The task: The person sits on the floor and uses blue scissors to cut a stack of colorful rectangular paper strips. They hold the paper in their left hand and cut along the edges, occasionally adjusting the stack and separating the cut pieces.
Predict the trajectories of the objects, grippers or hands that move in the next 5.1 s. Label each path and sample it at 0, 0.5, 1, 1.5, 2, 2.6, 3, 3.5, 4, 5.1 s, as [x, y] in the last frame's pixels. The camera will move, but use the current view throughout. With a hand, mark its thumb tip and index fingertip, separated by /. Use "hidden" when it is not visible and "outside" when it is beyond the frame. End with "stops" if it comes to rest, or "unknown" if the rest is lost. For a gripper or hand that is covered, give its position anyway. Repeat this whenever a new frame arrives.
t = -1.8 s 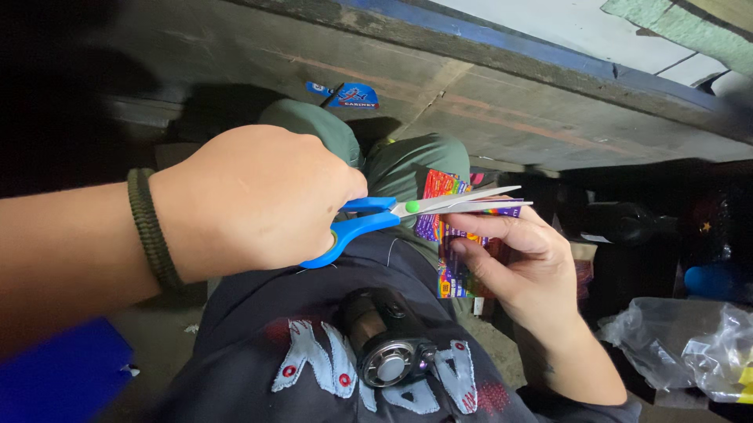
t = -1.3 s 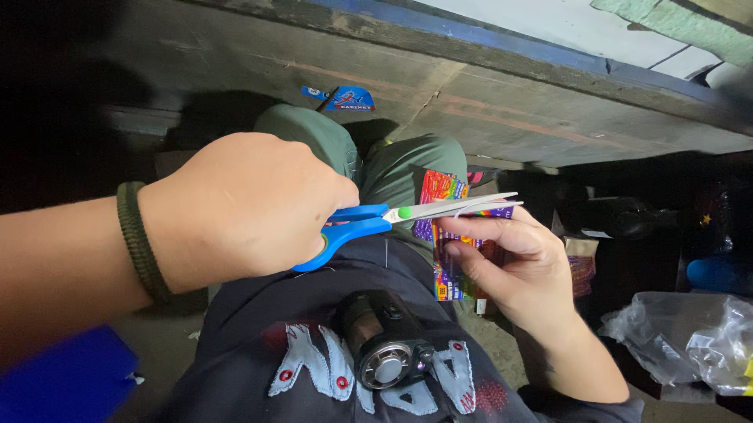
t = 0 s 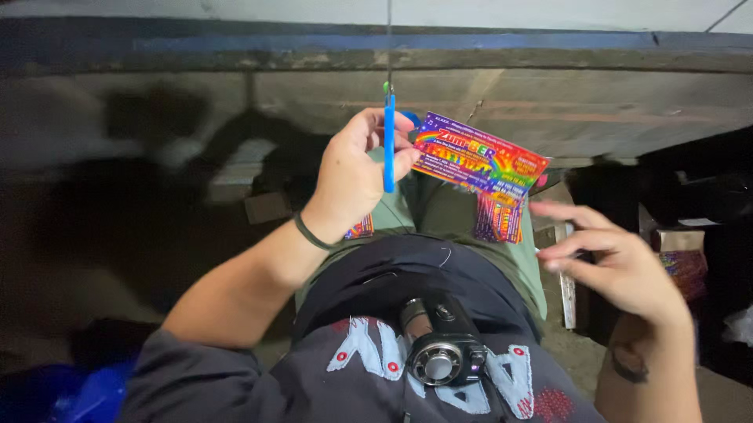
blue-handled scissors: [389, 103] [477, 140] [458, 180] [466, 184] [464, 187] [464, 190] stops
colorful paper ticket: [480, 160] [564, 169] [581, 189] [580, 206] [580, 210] [581, 210] [581, 210] [581, 210] [578, 207] [552, 211]
left hand: [416, 157]/[408, 128] [504, 199]/[496, 163] [396, 202]/[405, 189] [402, 198]/[398, 189] [396, 204]/[397, 195] [395, 201]/[397, 198] [399, 197]/[398, 197] [396, 198]/[396, 199] [396, 201]/[396, 200] [413, 205]/[415, 201]
right hand: [549, 268]/[548, 266] [517, 176]/[517, 159] [534, 193]/[523, 180] [527, 207]/[523, 194] [527, 211]/[521, 196] [525, 214]/[518, 200] [525, 215]/[518, 201] [525, 217]/[520, 204] [521, 212]/[511, 195] [491, 215]/[489, 199]

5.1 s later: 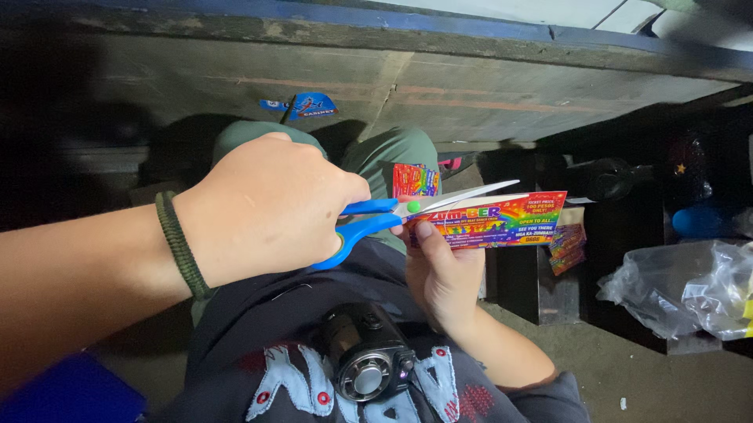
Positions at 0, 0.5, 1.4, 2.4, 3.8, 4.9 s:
blue-handled scissors: [402, 210] [403, 210] [407, 214] [408, 213] [366, 106] [333, 135]
colorful paper ticket: [487, 221] [486, 220] [465, 221] [462, 219] [443, 201] [360, 165]
fanned stack of colorful tickets: [415, 182] [415, 182] [415, 182] [415, 182] [415, 182] [411, 201]
left hand: [339, 226]/[342, 219] [334, 230]/[341, 220] [345, 233]/[347, 226] [341, 231]/[347, 224] [371, 191]/[351, 155] [350, 166]/[340, 151]
right hand: [425, 226]/[423, 207] [425, 227]/[416, 201] [401, 225]/[402, 198] [400, 226]/[399, 200] [392, 215]/[386, 196] [410, 203]/[434, 187]

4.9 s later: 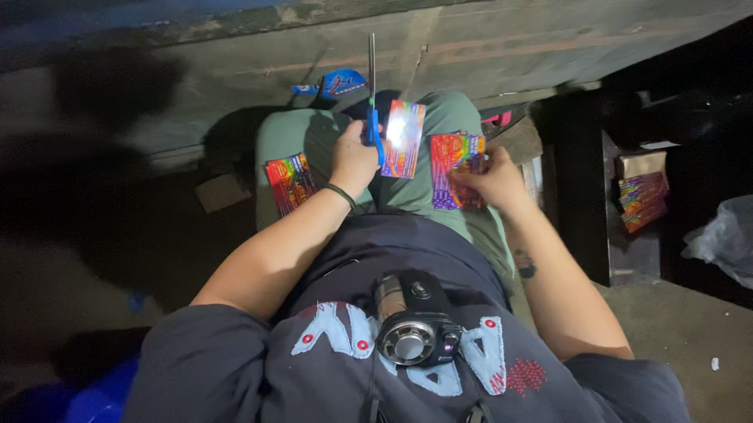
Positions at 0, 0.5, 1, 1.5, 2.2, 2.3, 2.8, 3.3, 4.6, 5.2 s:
blue-handled scissors: [373, 112] [413, 123] [256, 161] [276, 175] [261, 157] [272, 149] [355, 113] [358, 136] [348, 181] [355, 183]
colorful paper ticket: hidden hidden [308, 198] [320, 189] [342, 141] [339, 144] [372, 197] [448, 187] [431, 211] [434, 211]
fanned stack of colorful tickets: [456, 170] [468, 159] [445, 178] [427, 174] stops
left hand: [392, 141]/[382, 128] [430, 159]/[424, 144] [287, 189]/[259, 179] [308, 202]/[280, 191] [308, 196]/[284, 172] [320, 192]/[297, 165] [345, 174]/[338, 135] [334, 204]/[329, 160] [285, 225]/[275, 209] [283, 222]/[291, 210]
right hand: [457, 174]/[482, 155] [470, 166]/[465, 160] [471, 166]/[522, 129] [337, 188]/[358, 176] [368, 144]/[372, 150] [371, 148]/[372, 152] [422, 176]/[436, 133] [451, 182]/[431, 158] [443, 213]/[426, 182] [446, 211]/[429, 184]

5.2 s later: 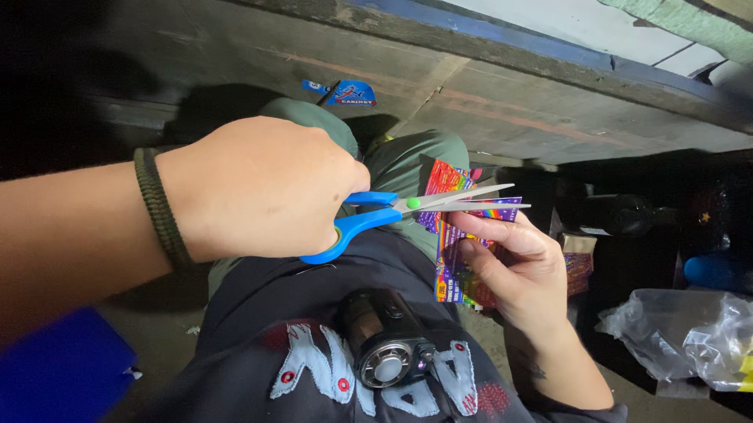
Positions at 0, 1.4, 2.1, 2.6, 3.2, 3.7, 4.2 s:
blue-handled scissors: [402, 206] [400, 203] [398, 69] [377, 67] [387, 88] [417, 130] [443, 182]
colorful paper ticket: [473, 250] [474, 246] [452, 179] [459, 170] [482, 174] [513, 184] [536, 214]
left hand: [316, 231]/[322, 216] [333, 235]/[325, 227] [403, 152]/[405, 119] [398, 149]/[397, 110] [412, 162]/[409, 127] [450, 185]/[439, 157] [425, 235]/[418, 194]
right hand: [468, 247]/[461, 220] [468, 242]/[456, 214] [521, 187]/[527, 172] [509, 214]/[517, 199] [518, 207]/[522, 184] [504, 204]/[529, 177] [484, 207]/[478, 199]

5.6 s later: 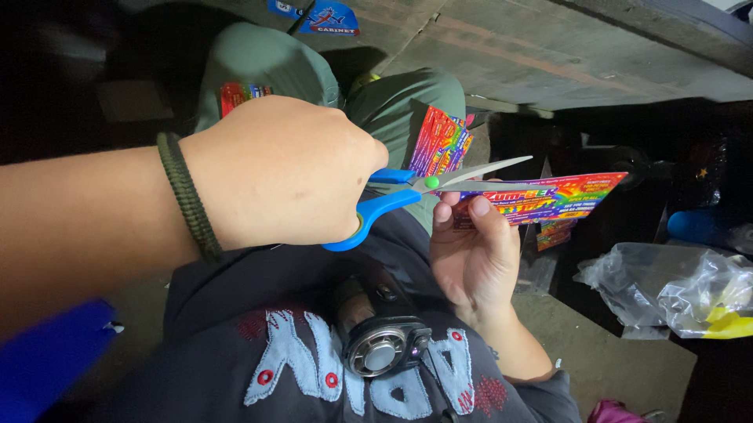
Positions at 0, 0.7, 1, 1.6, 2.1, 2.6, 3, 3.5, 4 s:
blue-handled scissors: [421, 186] [422, 186] [422, 187] [427, 188] [446, 191] [448, 191] [447, 190] [449, 191] [458, 193]
colorful paper ticket: [535, 200] [537, 201] [535, 200] [540, 201] [534, 209] [532, 208] [531, 207] [532, 206] [512, 203]
left hand: [345, 210]/[328, 194] [339, 201]/[332, 192] [340, 197]/[340, 189] [341, 191]/[343, 190] [365, 208]/[365, 197] [372, 203]/[376, 195] [374, 199]/[377, 190] [380, 199]/[377, 191] [385, 208]/[383, 196]
right hand: [481, 200]/[477, 182] [483, 200]/[477, 188] [483, 201]/[476, 188] [486, 203]/[479, 188] [468, 200]/[463, 180] [467, 201]/[464, 181] [469, 203]/[464, 182] [470, 204]/[461, 181] [452, 200]/[451, 176]

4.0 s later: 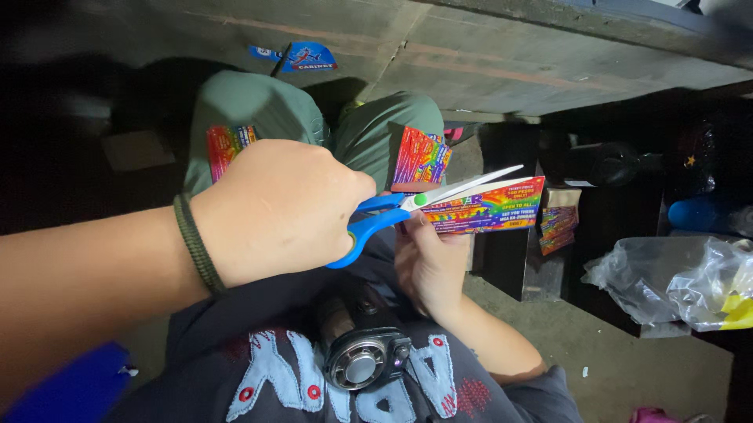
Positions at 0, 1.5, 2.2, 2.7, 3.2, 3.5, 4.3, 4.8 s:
blue-handled scissors: [411, 203] [416, 205] [391, 180] [344, 109] [316, 74] [345, 82] [391, 104] [384, 70]
colorful paper ticket: [473, 208] [469, 208] [458, 205] [382, 165] [355, 114] [377, 116] hidden hidden
fanned stack of colorful tickets: [420, 160] [420, 160] [420, 160] [420, 160] [411, 167] [440, 152] [432, 110] [425, 97]
left hand: [343, 224]/[343, 214] [348, 227]/[355, 214] [353, 236]/[345, 212] [352, 171]/[353, 140] [336, 120]/[325, 100] [362, 122]/[353, 101] [399, 140]/[391, 106] [394, 111]/[390, 76]
right hand: [416, 211]/[414, 188] [406, 215]/[403, 189] [400, 212]/[401, 187] [347, 204]/[342, 189] [410, 181]/[454, 153] [439, 167]/[439, 148] [415, 135]/[410, 114] [435, 123]/[426, 95]

